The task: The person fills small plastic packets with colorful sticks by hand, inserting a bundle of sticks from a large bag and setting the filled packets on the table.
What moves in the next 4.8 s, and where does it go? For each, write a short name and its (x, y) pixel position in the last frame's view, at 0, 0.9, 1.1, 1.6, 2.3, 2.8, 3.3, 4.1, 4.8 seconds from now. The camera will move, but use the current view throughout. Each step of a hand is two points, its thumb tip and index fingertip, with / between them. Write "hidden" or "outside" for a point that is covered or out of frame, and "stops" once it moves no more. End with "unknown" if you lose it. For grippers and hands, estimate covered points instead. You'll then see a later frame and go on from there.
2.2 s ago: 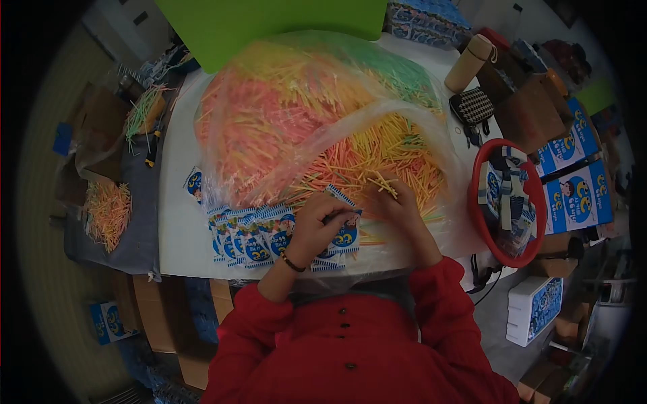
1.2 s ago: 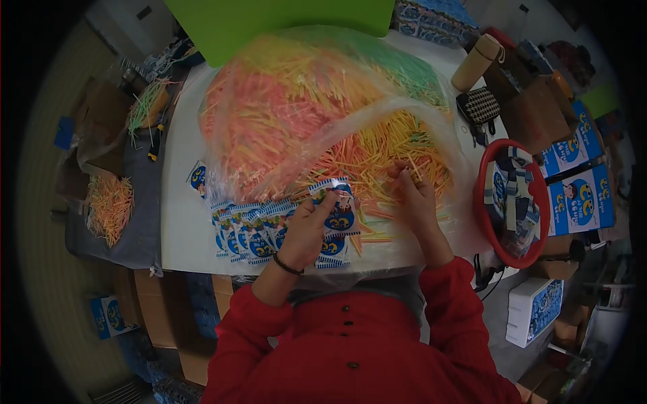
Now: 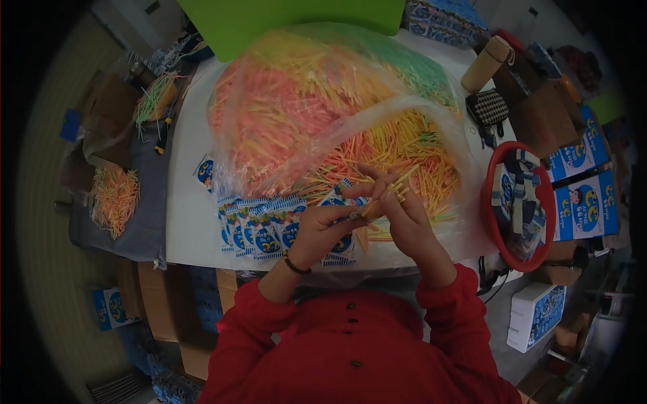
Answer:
blue and white packet: (349, 215) (290, 218) (284, 213) stops
blue and white packet: hidden (337, 206) (337, 206) (344, 215) (342, 200) (338, 189) (352, 199) (341, 181) (351, 213)
blue and white packet: hidden hidden hidden hidden hidden hidden hidden (368, 182) (346, 180)
blue and white packet: hidden hidden hidden hidden hidden hidden hidden (382, 182) (368, 178)
bundle of colorful sticks: hidden hidden hidden hidden (399, 168) (413, 170) (397, 181) (409, 174) (392, 194)
left hand: (360, 222)/(363, 212) (299, 218)/(283, 194) (301, 213)/(282, 189) (345, 211)/(331, 196) (337, 200)/(332, 194) (335, 192)/(338, 177) (345, 198)/(346, 182) (336, 182)/(342, 173) (350, 212)/(359, 204)
right hand: (383, 193)/(370, 199) (432, 171)/(424, 171) (397, 187)/(399, 174) (387, 214)/(393, 200) (405, 173)/(402, 160) (400, 173)/(396, 161) (394, 183)/(392, 168) (418, 161)/(405, 160) (392, 187)/(380, 192)

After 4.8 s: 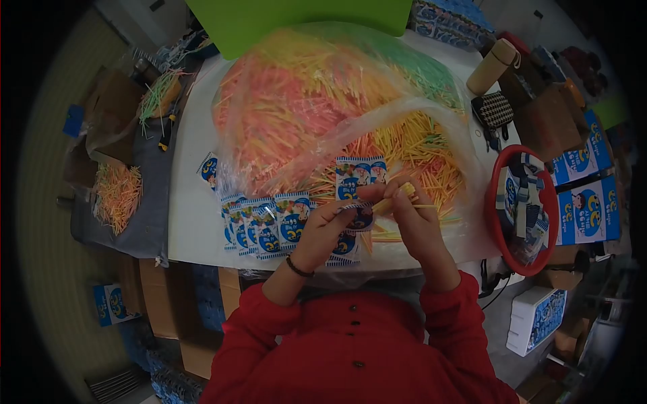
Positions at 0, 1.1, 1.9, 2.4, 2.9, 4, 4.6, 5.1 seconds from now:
blue and white packet: (356, 214) (345, 227) (292, 211) (285, 216) stops
blue and white packet: (351, 178) (351, 178) (351, 178) (351, 178) (356, 190) (348, 210) (357, 210) (358, 212)
bundle of colorful sticks: (398, 196) (370, 218) hidden hidden hidden hidden hidden hidden
bundle of colorful sticks: hidden hidden hidden (422, 122) (413, 179) (418, 191) (387, 198) (384, 197)
left hand: (355, 213)/(364, 205) (353, 233)/(359, 224) (295, 212)/(282, 182) (352, 186)/(334, 171) (348, 189)/(344, 183) (355, 210)/(362, 204) (356, 214)/(365, 205) (364, 217)/(372, 203)
right hand: (398, 188)/(386, 193) (361, 218)/(352, 210) (423, 167)/(424, 170) (417, 142)/(422, 129) (404, 176)/(397, 165) (429, 172)/(415, 175) (373, 200)/(360, 185) (373, 199)/(364, 192)

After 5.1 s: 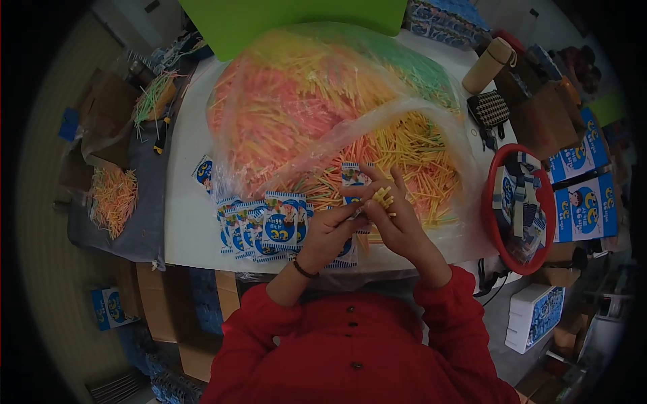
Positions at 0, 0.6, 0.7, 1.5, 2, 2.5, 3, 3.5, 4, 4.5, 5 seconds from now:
blue and white packet: (354, 214) (350, 215) (352, 215) (274, 218) stops
blue and white packet: (356, 179) (356, 179) (356, 179) (356, 179) (363, 190) (362, 206) (362, 218) (358, 214) (358, 213) (364, 213) (358, 218)
bundle of colorful sticks: hidden hidden hidden hidden (409, 177) (402, 189) (409, 200) (415, 179) (396, 193) (399, 191) (391, 199)
left hand: (360, 219)/(368, 204) (360, 216)/(370, 198) (365, 216)/(371, 200) (349, 191)/(332, 178) (361, 189)/(355, 183) (348, 194)/(359, 191) (359, 222)/(364, 212) (353, 219)/(359, 208) (359, 220)/(364, 206) (358, 222)/(364, 209) (360, 226)/(366, 214)
right hand: (369, 201)/(359, 194) (365, 211)/(356, 183) (364, 205)/(357, 185) (435, 163)/(431, 151) (404, 177)/(398, 173) (398, 190)/(391, 189) (407, 197)/(401, 196) (405, 175)/(397, 170) (396, 186)/(388, 189) (405, 185)/(388, 181) (387, 197)/(376, 196)

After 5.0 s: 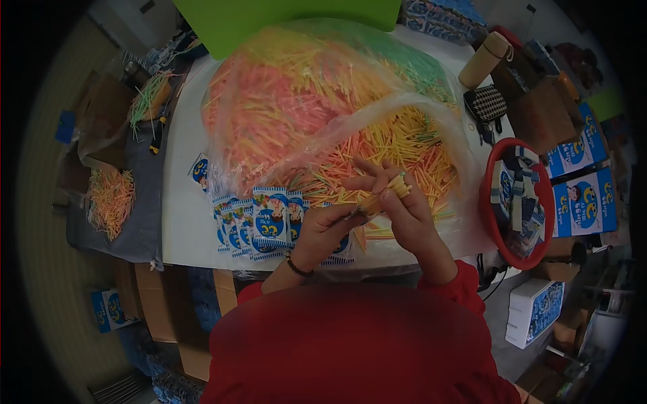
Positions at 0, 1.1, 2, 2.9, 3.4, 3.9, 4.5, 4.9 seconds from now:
blue and white packet: (354, 213) (362, 217) (297, 215) (288, 201) stops
blue and white packet: hidden hidden (339, 227) (339, 227) (326, 196) (334, 197) (370, 212) (358, 210)
bundle of colorful sticks: hidden hidden hidden (422, 152) (421, 159) (404, 175) (392, 176) (418, 174)
left hand: (357, 222)/(362, 210) (354, 218)/(361, 205) (312, 216)/(296, 185) (336, 218)/(325, 213) (330, 195)/(326, 188) (328, 191)/(338, 188) (359, 200)/(374, 195) (348, 205)/(360, 204)
right hand: (382, 192)/(371, 190) (387, 208)/(378, 201) (402, 200)/(407, 194) (414, 161)/(413, 152) (413, 160)/(410, 150) (398, 180)/(395, 174) (386, 179)/(380, 167) (409, 173)/(403, 170)

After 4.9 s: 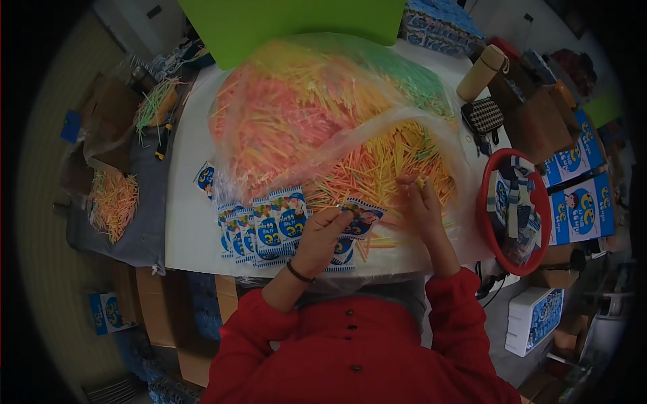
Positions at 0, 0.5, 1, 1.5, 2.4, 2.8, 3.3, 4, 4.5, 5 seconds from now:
blue and white packet: (360, 218) (351, 219) (353, 215) (268, 215) stops
blue and white packet: hidden hidden hidden (348, 228) (348, 228) (348, 228) (353, 223) (339, 197) (352, 207) (357, 208)
bundle of colorful sticks: (417, 185) (389, 202) hidden hidden hidden hidden hidden hidden hidden hidden
bundle of colorful sticks: hidden hidden hidden hidden hidden (421, 158) (398, 157) (416, 166) (414, 174) (397, 185)
left hand: (350, 214)/(361, 212) (347, 225)/(352, 211) (343, 224)/(353, 210) (273, 218)/(254, 200) (336, 225)/(324, 217) (336, 216)/(333, 207) (340, 213)/(338, 205) (334, 200)/(341, 192) (338, 203)/(351, 201) (352, 216)/(358, 205)
right hand: (408, 184)/(402, 181) (388, 197)/(380, 199) (367, 226)/(365, 197) (457, 184)/(461, 179) (427, 190)/(426, 181) (424, 163)/(418, 161) (390, 170)/(403, 165) (404, 162)/(398, 158) (407, 175)/(403, 170) (391, 183)/(382, 185)

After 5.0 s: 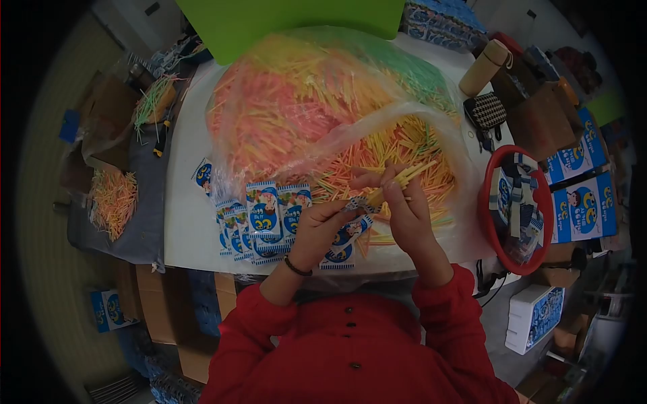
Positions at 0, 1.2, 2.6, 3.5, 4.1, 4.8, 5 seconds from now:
blue and white packet: (356, 206) (338, 198) (346, 217) (339, 232) (290, 218) (293, 198) (293, 198)
blue and white packet: (349, 232) (349, 232) (349, 232) (349, 232) (349, 232) (351, 212) (344, 207)
left hand: (351, 213)/(357, 202) (344, 192)/(343, 176) (341, 227)/(347, 201) (357, 238)/(359, 215) (313, 218)/(304, 201) (329, 210)/(334, 189) (326, 208)/(329, 184)
right hand: (391, 181)/(381, 183) (403, 166)/(403, 154) (396, 229)/(379, 197) (371, 234)/(363, 226) (414, 210)/(412, 205) (374, 147)/(383, 139) (379, 152)/(388, 150)

